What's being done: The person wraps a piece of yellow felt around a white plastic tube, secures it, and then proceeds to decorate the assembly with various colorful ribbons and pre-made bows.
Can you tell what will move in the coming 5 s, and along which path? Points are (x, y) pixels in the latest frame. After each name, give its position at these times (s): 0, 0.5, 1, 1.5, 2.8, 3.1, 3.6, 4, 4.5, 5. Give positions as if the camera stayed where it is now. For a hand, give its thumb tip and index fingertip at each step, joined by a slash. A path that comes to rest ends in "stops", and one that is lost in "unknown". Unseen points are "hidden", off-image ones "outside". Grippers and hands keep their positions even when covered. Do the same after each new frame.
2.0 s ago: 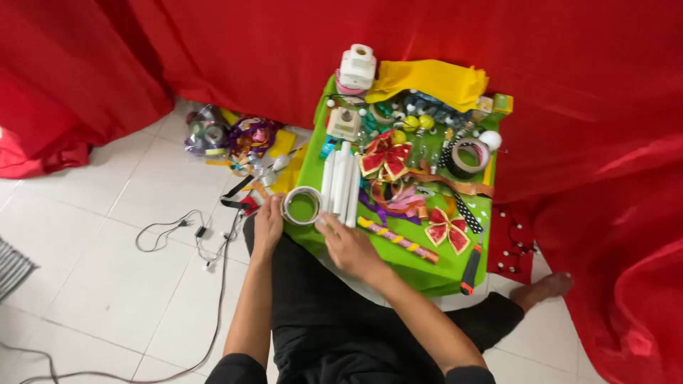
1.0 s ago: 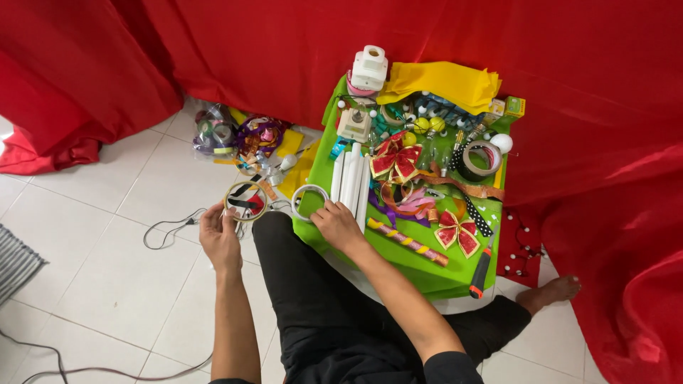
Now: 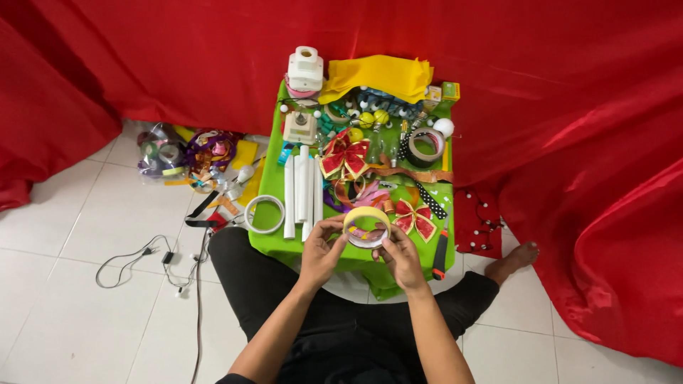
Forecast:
yellow masking tape roll: (367, 227) (380, 233) (372, 225) (371, 238) (367, 238) (369, 236) stops
left hand: (350, 236)/(343, 226) (358, 238)/(359, 232) (373, 249)/(364, 233) (357, 251)/(357, 232) (368, 252)/(358, 239) (366, 246)/(357, 240) (359, 242)/(355, 242) (358, 245)/(356, 240) (353, 243)/(350, 241) (349, 240)/(352, 234)
right hand: (386, 239)/(379, 224) (393, 255)/(391, 244) (365, 249)/(371, 246) (387, 246)/(390, 228) (373, 254)/(375, 241) (366, 250)/(369, 243) (364, 248)/(367, 243) (365, 246)/(367, 240) (358, 246)/(360, 239) (365, 243)/(366, 237)

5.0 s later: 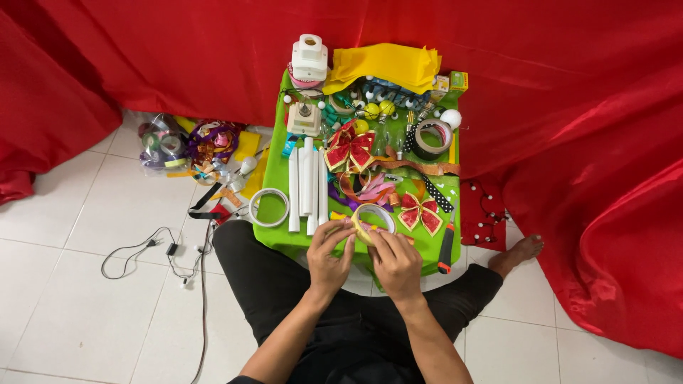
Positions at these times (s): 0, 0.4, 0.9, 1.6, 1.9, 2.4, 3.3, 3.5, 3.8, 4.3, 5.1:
yellow masking tape roll: (372, 224) (374, 224) (373, 227) (371, 240) (378, 262) (361, 234) (345, 221) stops
black and orange knife: (447, 244) (447, 244) (447, 244) (447, 244) (447, 244) (448, 238) (395, 255) (390, 254) stops
left hand: (353, 233)/(355, 228) (359, 233)/(357, 230) (353, 234)/(351, 232) (360, 245)/(358, 241) (368, 275)/(375, 258) (363, 255)/(362, 239) (338, 241)/(349, 236) (346, 245)/(351, 238) (352, 246)/(350, 244) stops
right hand: (369, 236)/(370, 230) (369, 237)/(369, 230) (371, 242)/(367, 230) (382, 250)/(374, 235) (395, 268)/(383, 249) (439, 244)/(456, 237) (408, 271)/(403, 250) (403, 269)/(399, 248) (403, 268)/(396, 247) (402, 261)/(393, 246) (403, 258)/(397, 243)

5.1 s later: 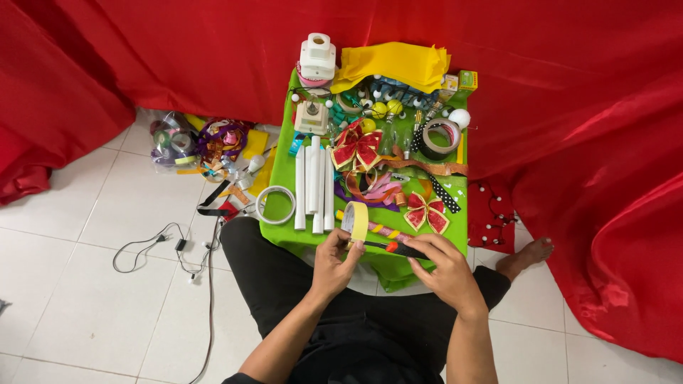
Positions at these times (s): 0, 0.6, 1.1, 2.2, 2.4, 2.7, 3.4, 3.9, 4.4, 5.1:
yellow masking tape roll: (355, 222) (356, 222) (355, 223) (325, 211) (336, 220) (345, 226) (374, 261) (452, 201) stops
black and orange knife: (398, 249) (393, 249) (384, 249) (479, 225) (464, 227) (456, 225) (450, 236) stops
left hand: (361, 242)/(356, 246) (364, 244)/(359, 248) (361, 243)/(359, 247) (327, 231)/(326, 224) (336, 239)/(337, 228) (344, 245)/(347, 233) (363, 273)/(369, 256) (345, 248)/(347, 239) (353, 249)/(354, 242) (356, 250)/(357, 244)
right hand: (411, 257)/(404, 243) (405, 257)/(397, 243) (396, 257)/(390, 243) (469, 240)/(483, 229) (455, 238)/(468, 231) (447, 234)/(460, 229) (387, 262)/(377, 249) (461, 204)/(470, 203) (452, 207)/(464, 200) (419, 211)/(421, 208)

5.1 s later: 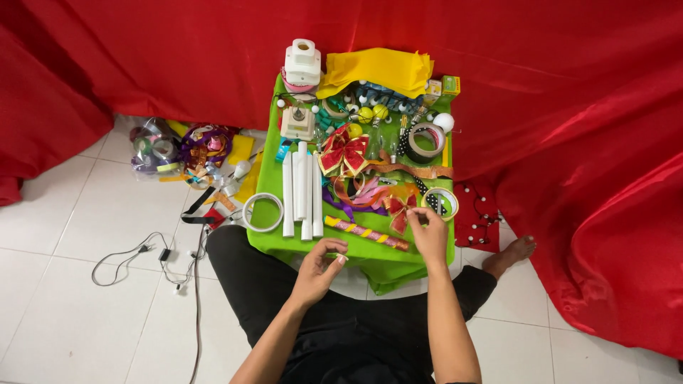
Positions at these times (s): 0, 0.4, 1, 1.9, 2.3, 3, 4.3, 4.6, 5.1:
small red bow with gold trim: (403, 212) (368, 235) (354, 232) (359, 237) (354, 244) (356, 248) stops
left hand: (345, 257)/(346, 252) (352, 267)/(360, 248) (347, 263)/(347, 235) (360, 277)/(351, 239) (347, 261)/(346, 244) (342, 261)/(347, 249) stops
right hand: (408, 215)/(409, 212) (370, 240)/(373, 240) (365, 264)/(361, 259) (362, 264)/(357, 263) (368, 257)/(364, 255) (368, 253)/(363, 248) (370, 255)/(361, 251) stops

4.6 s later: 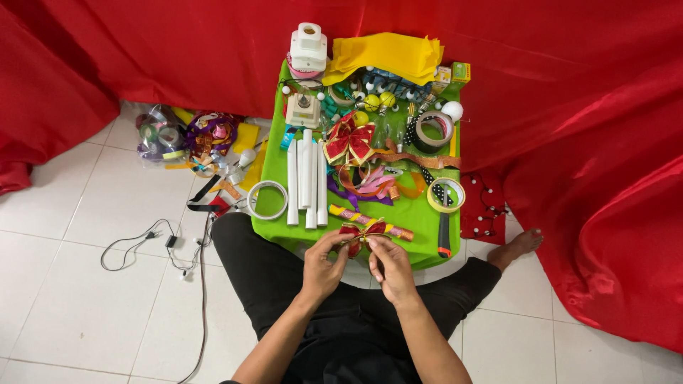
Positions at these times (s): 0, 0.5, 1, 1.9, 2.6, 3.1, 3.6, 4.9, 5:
small red bow with gold trim: (362, 236) (363, 237) (364, 236) (364, 237) (369, 241) (374, 235) (430, 226) (424, 211) (416, 208)
pink and yellow ribbon-wrapped tube: (371, 222) (371, 222) (371, 222) (371, 222) (371, 222) (371, 222) (371, 222) (356, 225) (355, 226)
left hand: (347, 245)/(354, 234) (348, 247)/(355, 236) (349, 247)/(357, 236) (349, 246)/(356, 235) (352, 249)/(360, 238) (359, 253)/(366, 244) (360, 251)/(362, 235) (358, 233)/(362, 213) (355, 234)/(359, 210)
right hand: (373, 242)/(367, 237) (373, 244)/(368, 240) (374, 241)/(370, 239) (381, 242)/(370, 238) (368, 251)/(370, 244) (379, 244)/(378, 240) (435, 231)/(435, 230) (440, 241)/(429, 217) (432, 240)/(421, 212)

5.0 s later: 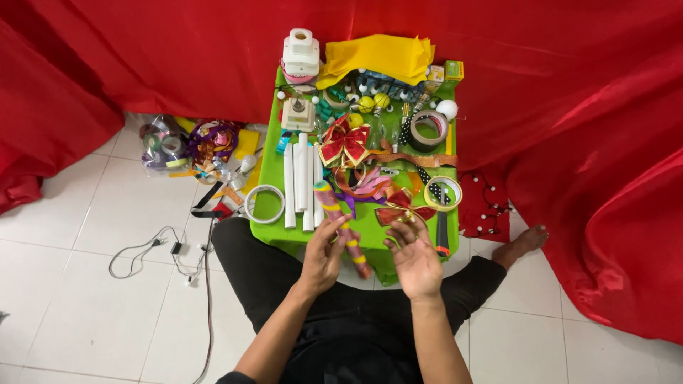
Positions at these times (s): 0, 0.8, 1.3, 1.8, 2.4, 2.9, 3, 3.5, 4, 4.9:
small red bow with gold trim: (406, 210) (375, 211) (365, 220) (360, 224) (358, 221) (356, 222) (357, 224) (350, 222) (346, 220) (343, 230)
pink and yellow ribbon-wrapped tube: (343, 229) (347, 226) (343, 219) (347, 221) (346, 225) (345, 221) (345, 219) (342, 229) (349, 242) (351, 248)
left hand: (343, 237)/(346, 214) (351, 234)/(344, 209) (347, 235)/(340, 211) (352, 236)/(343, 213) (351, 236)/(342, 217) (353, 235)/(342, 216) (353, 234)/(344, 214) (338, 230)/(340, 213) (340, 231)/(352, 222) (340, 230)/(356, 234)
right hand: (422, 241)/(410, 214) (366, 247)/(371, 213) (352, 254)/(355, 219) (345, 255)/(352, 218) (340, 252)/(346, 220) (331, 257)/(351, 219) (336, 257)/(356, 221) (353, 273)/(355, 256) (368, 247)/(364, 229) (357, 236)/(354, 227)

